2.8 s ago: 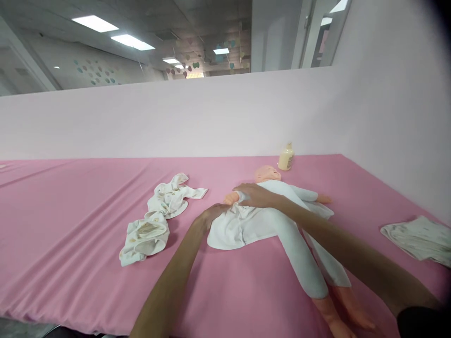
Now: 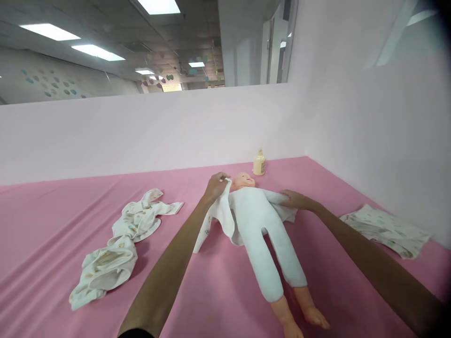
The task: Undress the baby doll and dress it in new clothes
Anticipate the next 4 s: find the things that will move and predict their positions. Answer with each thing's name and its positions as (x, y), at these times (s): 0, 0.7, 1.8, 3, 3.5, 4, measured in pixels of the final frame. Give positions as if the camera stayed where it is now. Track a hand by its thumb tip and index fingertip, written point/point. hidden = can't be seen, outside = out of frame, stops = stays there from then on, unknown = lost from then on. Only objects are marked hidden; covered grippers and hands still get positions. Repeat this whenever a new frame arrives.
baby doll: (255, 214) (253, 214) (251, 213) (242, 219) stops
white patterned baby shirt: (224, 211) hidden (223, 217) (213, 218) (239, 214) (264, 210)
right hand: (280, 203)/(279, 194) (267, 202)/(265, 196) (258, 200)/(256, 206) (267, 206)/(263, 213) unknown

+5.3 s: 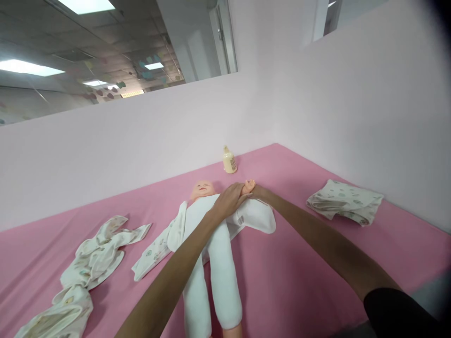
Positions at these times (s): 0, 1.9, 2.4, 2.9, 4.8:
white patterned baby shirt: hidden (232, 218) (216, 222) (220, 222) (177, 244)
left hand: (250, 194)/(246, 193) (182, 243)/(178, 245) (174, 259)/(177, 250) (185, 261)/(181, 270) (177, 215)/(173, 217)

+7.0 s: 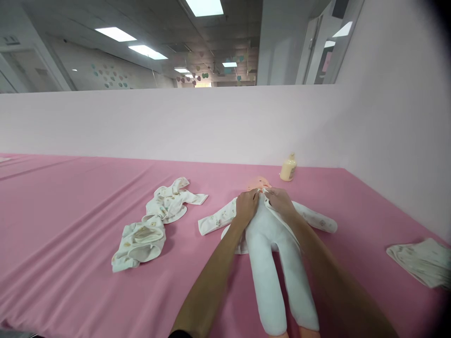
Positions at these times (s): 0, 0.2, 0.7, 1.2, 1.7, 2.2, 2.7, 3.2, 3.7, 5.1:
white patterned baby shirt: (259, 207) (260, 208) (262, 209) (259, 209) (258, 212) (251, 212) (250, 213) (248, 216) (243, 220) (241, 220)
left hand: (257, 193)/(259, 198) (258, 194)/(260, 197) (262, 194)/(262, 197) (258, 196)/(261, 199) (257, 197)/(259, 202) (256, 191)/(254, 198) (256, 195)/(254, 199) (254, 197)/(255, 198) (248, 191)/(249, 193) (250, 191)/(244, 197)

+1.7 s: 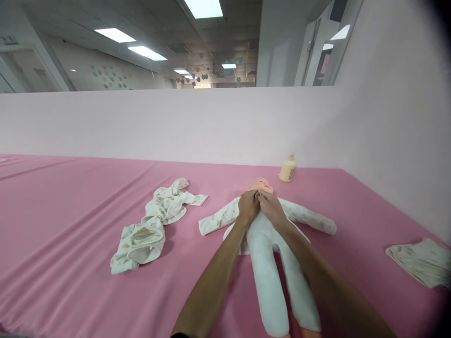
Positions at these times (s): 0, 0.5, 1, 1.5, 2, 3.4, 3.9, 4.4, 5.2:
white patterned baby shirt: (258, 212) (251, 213) (250, 214) (248, 217) (243, 221) (241, 220) stops
left hand: (257, 198)/(259, 202) (256, 192)/(255, 199) (256, 195)/(254, 200) (254, 197)/(255, 198) (248, 192)/(249, 194) (250, 192)/(244, 198) unknown
right hand: (260, 197)/(258, 201) (258, 194)/(256, 194) (261, 202)/(258, 200) (271, 198)/(277, 200) (275, 199)/(281, 200) stops

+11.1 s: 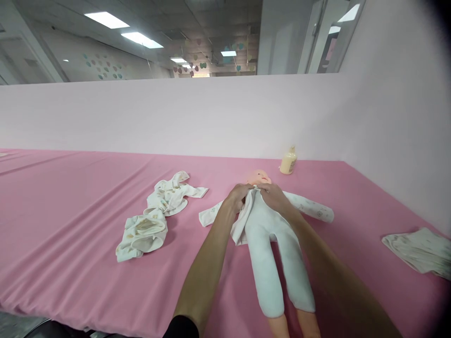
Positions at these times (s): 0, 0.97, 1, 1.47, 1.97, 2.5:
white patterned baby shirt: (249, 206) (261, 199) (261, 199) (267, 203) stops
left hand: (257, 188)/(256, 191) (249, 189)/(248, 192) (251, 189)/(249, 193) (263, 188)/(261, 196) stops
right hand: (263, 190)/(254, 193) (280, 195)/(286, 194) (281, 196)/(288, 193) (273, 192)/(278, 196) unknown

